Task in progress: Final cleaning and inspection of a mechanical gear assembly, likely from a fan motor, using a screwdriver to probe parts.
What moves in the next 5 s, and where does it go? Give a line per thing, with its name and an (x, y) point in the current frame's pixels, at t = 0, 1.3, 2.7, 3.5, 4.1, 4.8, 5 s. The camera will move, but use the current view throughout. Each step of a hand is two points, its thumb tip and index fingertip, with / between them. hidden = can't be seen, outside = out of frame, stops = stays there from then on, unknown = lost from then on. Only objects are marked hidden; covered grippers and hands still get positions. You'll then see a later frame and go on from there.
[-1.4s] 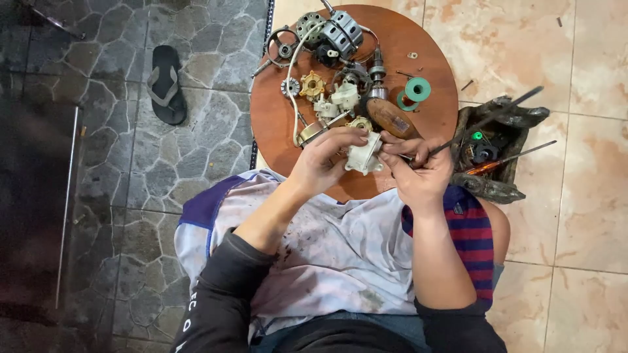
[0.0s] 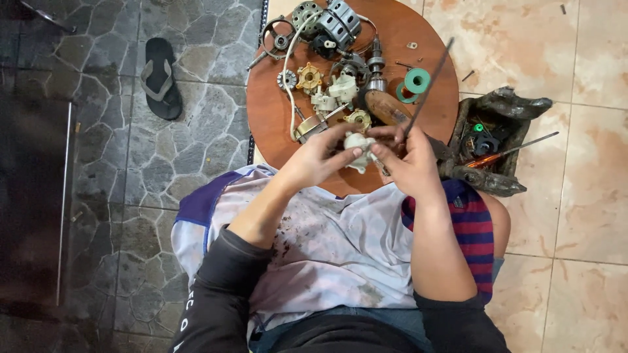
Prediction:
brass-coloured fan motor with cable: (311, 128) (317, 135) (348, 133) (343, 138) (347, 135) (367, 139) (370, 132)
long screwdriver with dark red handle: (420, 106) (373, 122) (392, 115) (400, 123) (403, 121) (419, 132) (431, 120)
left hand: (357, 153)/(360, 128) (312, 155)/(301, 113) (342, 154)/(342, 115) (336, 133)/(327, 131) (321, 120)/(330, 126) (342, 136)/(344, 127) (344, 141)/(342, 138)
right hand: (372, 147)/(396, 144) (370, 161)/(383, 151) (362, 151)/(366, 140) (348, 159)/(363, 127) (365, 143)/(371, 119) (352, 155)/(388, 118) (365, 140)/(388, 115)

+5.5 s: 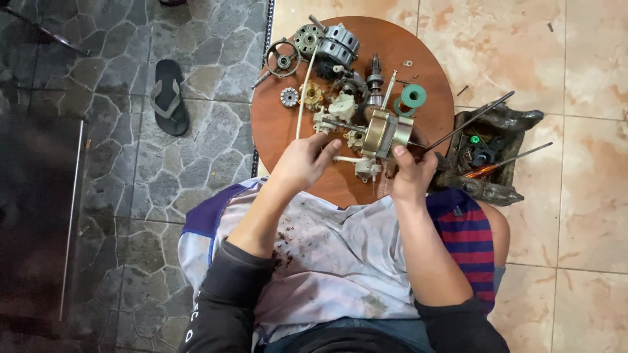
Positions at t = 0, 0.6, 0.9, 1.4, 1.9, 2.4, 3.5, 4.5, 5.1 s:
white plastic gearbox: (367, 168) (367, 168) (367, 168) (367, 168) (365, 165) (369, 167) (363, 156) (360, 150) (351, 152)
brass-coloured fan motor with cable: (387, 134) (360, 146) (338, 154) (319, 140) (314, 141) (316, 138) (327, 142) (329, 139) (332, 139)
long screwdriver with dark red handle: (446, 136) (434, 147) (358, 192) (426, 117) hidden hidden (383, 169) (408, 143) (382, 170)
left hand: (341, 143)/(324, 158) (327, 125)/(353, 138) (312, 122)/(341, 131) (300, 122)/(321, 120) (295, 118)/(308, 119) (295, 114)/(308, 116) (307, 126)/(317, 118) (311, 122)/(316, 129) (310, 126)/(325, 126)
right hand: (396, 140)/(404, 124) (347, 161)/(383, 127) (324, 183)/(354, 150) (397, 170)/(417, 130) (372, 167)/(381, 157) (370, 179)/(380, 161) (363, 175)/(379, 152) (360, 167)/(383, 150) (352, 173)/(370, 157)

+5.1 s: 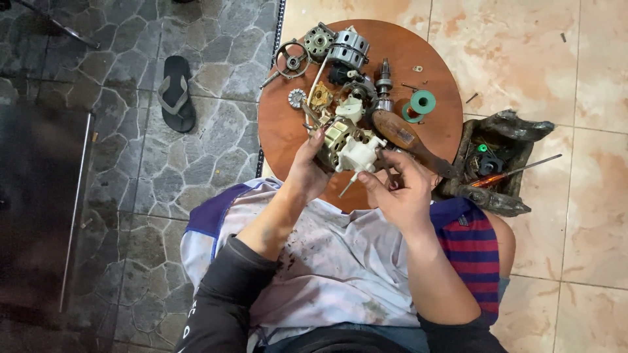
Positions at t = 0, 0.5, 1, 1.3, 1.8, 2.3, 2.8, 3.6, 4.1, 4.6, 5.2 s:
white plastic gearbox: (359, 155) (358, 156) (363, 149) (361, 152) (359, 151) (360, 151) (355, 149) (351, 154) (353, 159) (357, 157) (348, 161)
brass-coloured fan motor with cable: (339, 142) (336, 143) (340, 146) (341, 151) (341, 150) (342, 152) (341, 152) (345, 152) (348, 151) (351, 146) (349, 144)
long screwdriver with dark red handle: (389, 175) (381, 179) (395, 172) (395, 176) (386, 185) (375, 179) (372, 183) (382, 184) (395, 183) (402, 191) (413, 196)
left hand: (319, 128)/(333, 130) (315, 124)/(333, 127) (321, 116)/(346, 129) (330, 120)/(351, 138) (325, 120)/(348, 135) (330, 123)/(350, 138) (332, 118)/(351, 137) (327, 118)/(353, 135) (335, 129)/(341, 135) (341, 153)/(343, 120) (332, 167)/(341, 120)
right hand: (359, 177)/(377, 162) (358, 174)/(378, 153) (377, 163)/(383, 150) (382, 161)/(378, 156) (370, 164)/(376, 150) (366, 164)/(376, 159) (370, 164)/(372, 155) (367, 171)/(365, 167) (360, 174)/(371, 157) (367, 173)/(380, 153) (368, 182)/(389, 155)

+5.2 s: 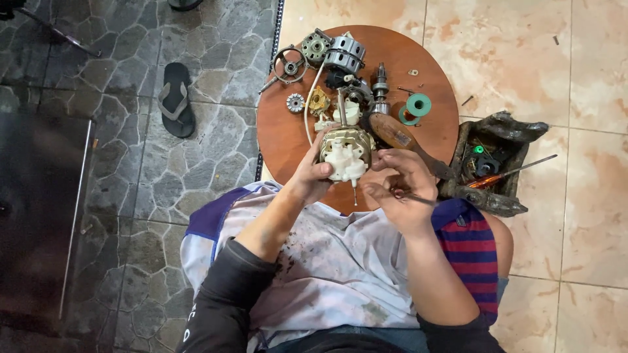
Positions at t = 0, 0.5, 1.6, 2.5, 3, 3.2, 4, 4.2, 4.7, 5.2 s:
white plastic gearbox: (345, 163) (346, 160) (351, 163) (337, 146) (335, 146) (334, 144) (339, 151) (339, 155) (338, 156) (324, 151)
brass-coloured fan motor with cable: (346, 146) (345, 145) (347, 150) (327, 137) (323, 134) (321, 134) (328, 137) (330, 142) (330, 141) (323, 135)
long screwdriver with dark red handle: (409, 196) (390, 174) (387, 146) (372, 147) (358, 166) (355, 169) hidden hidden hidden (359, 158)
left hand: (329, 169)/(339, 123) (329, 163)/(337, 124) (350, 172)/(336, 133) (336, 148)/(319, 123) (335, 149)/(314, 122) (336, 147)/(313, 121) (346, 159)/(321, 121) (346, 166)/(322, 122) (341, 165)/(323, 123) (315, 157)/(317, 119)
right hand: (365, 184)/(385, 157) (363, 171)/(371, 147) (356, 182)/(371, 136) (357, 159)/(359, 160) (352, 166)/(354, 166) (347, 171)/(355, 170) (345, 173)/(353, 172) (345, 171)/(352, 166) (343, 163)/(350, 168) (361, 165)/(364, 156)

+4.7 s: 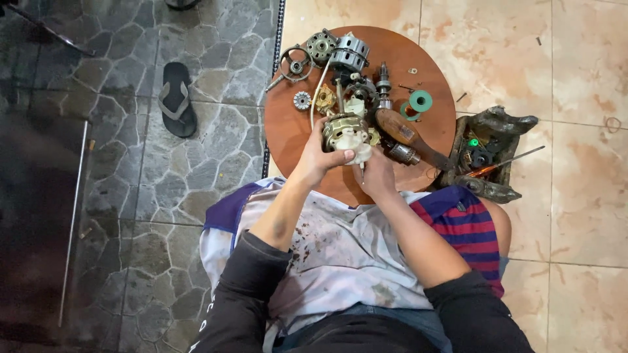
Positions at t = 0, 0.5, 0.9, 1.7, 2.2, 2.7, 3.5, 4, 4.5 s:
white plastic gearbox: (352, 147) (340, 142) (342, 141) (359, 157) (361, 157) (361, 158) (333, 132) stops
brass-coloured fan motor with cable: (344, 132) (339, 126) (338, 124) (348, 132) (349, 132) (349, 132) (321, 114) stops
long screwdriver with dark red handle: hidden (369, 150) (427, 127) (412, 130) (403, 132) (404, 129) (404, 159) (405, 160) (400, 163)
left hand: (357, 154)/(336, 116) (333, 147)/(331, 111) (338, 152)/(329, 109) (367, 175)/(332, 114) (370, 176)/(335, 112) (369, 176)/(335, 112) (335, 143)/(306, 100) (340, 146)/(311, 100) (341, 143)/(306, 94)
right hand: (355, 155)/(361, 160) (371, 157)/(373, 148) (396, 141)/(397, 135) (379, 146)/(378, 143) (374, 148)/(373, 144) (376, 147)/(377, 142) (428, 185)/(412, 159) (419, 182)/(408, 160) (418, 195)/(407, 157)

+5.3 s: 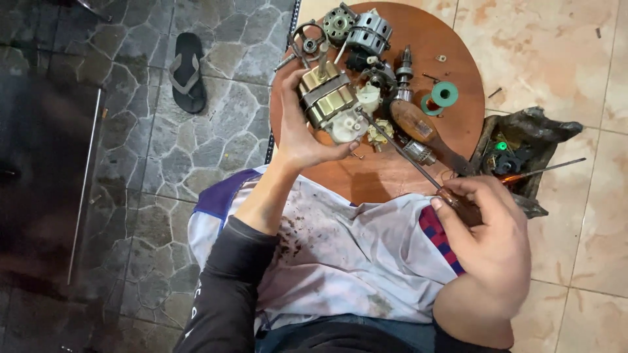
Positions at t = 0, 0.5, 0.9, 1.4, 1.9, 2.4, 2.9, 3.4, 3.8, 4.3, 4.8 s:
white plastic gearbox: (347, 126) (340, 124) (341, 130) (334, 127) (332, 128) (340, 128) (337, 133) (340, 130) (351, 153) (349, 150) (358, 157)
brass-coloured fan motor with cable: (327, 96) (318, 95) (317, 101) (307, 97) (307, 98) (319, 102) (327, 110) (328, 109) (348, 150) (346, 158) (355, 162)
long screwdriver with dark red handle: (424, 174) (401, 165) (403, 169) (393, 162) (397, 165) (402, 160) (420, 158) (421, 162) (400, 126) (394, 119) (394, 121)
left hand: (351, 138)/(306, 72) (347, 134)/(297, 74) (345, 142)/(298, 79) (352, 146)/(288, 78) (349, 151)/(283, 74) (342, 143)/(301, 82) (333, 153)/(307, 87) (340, 141)/(313, 86) (354, 143)/(351, 141) (349, 132)/(353, 145) (359, 152)/(345, 132)
right hand: (438, 205)/(449, 188) (421, 197)/(423, 179) (424, 200)/(421, 184) (422, 187)/(399, 183) (415, 194)/(418, 162) (425, 190)/(426, 171) (439, 185)/(427, 187) (429, 188)/(430, 179) (387, 147)/(390, 151) (376, 148)/(381, 152) (372, 151)/(385, 151)

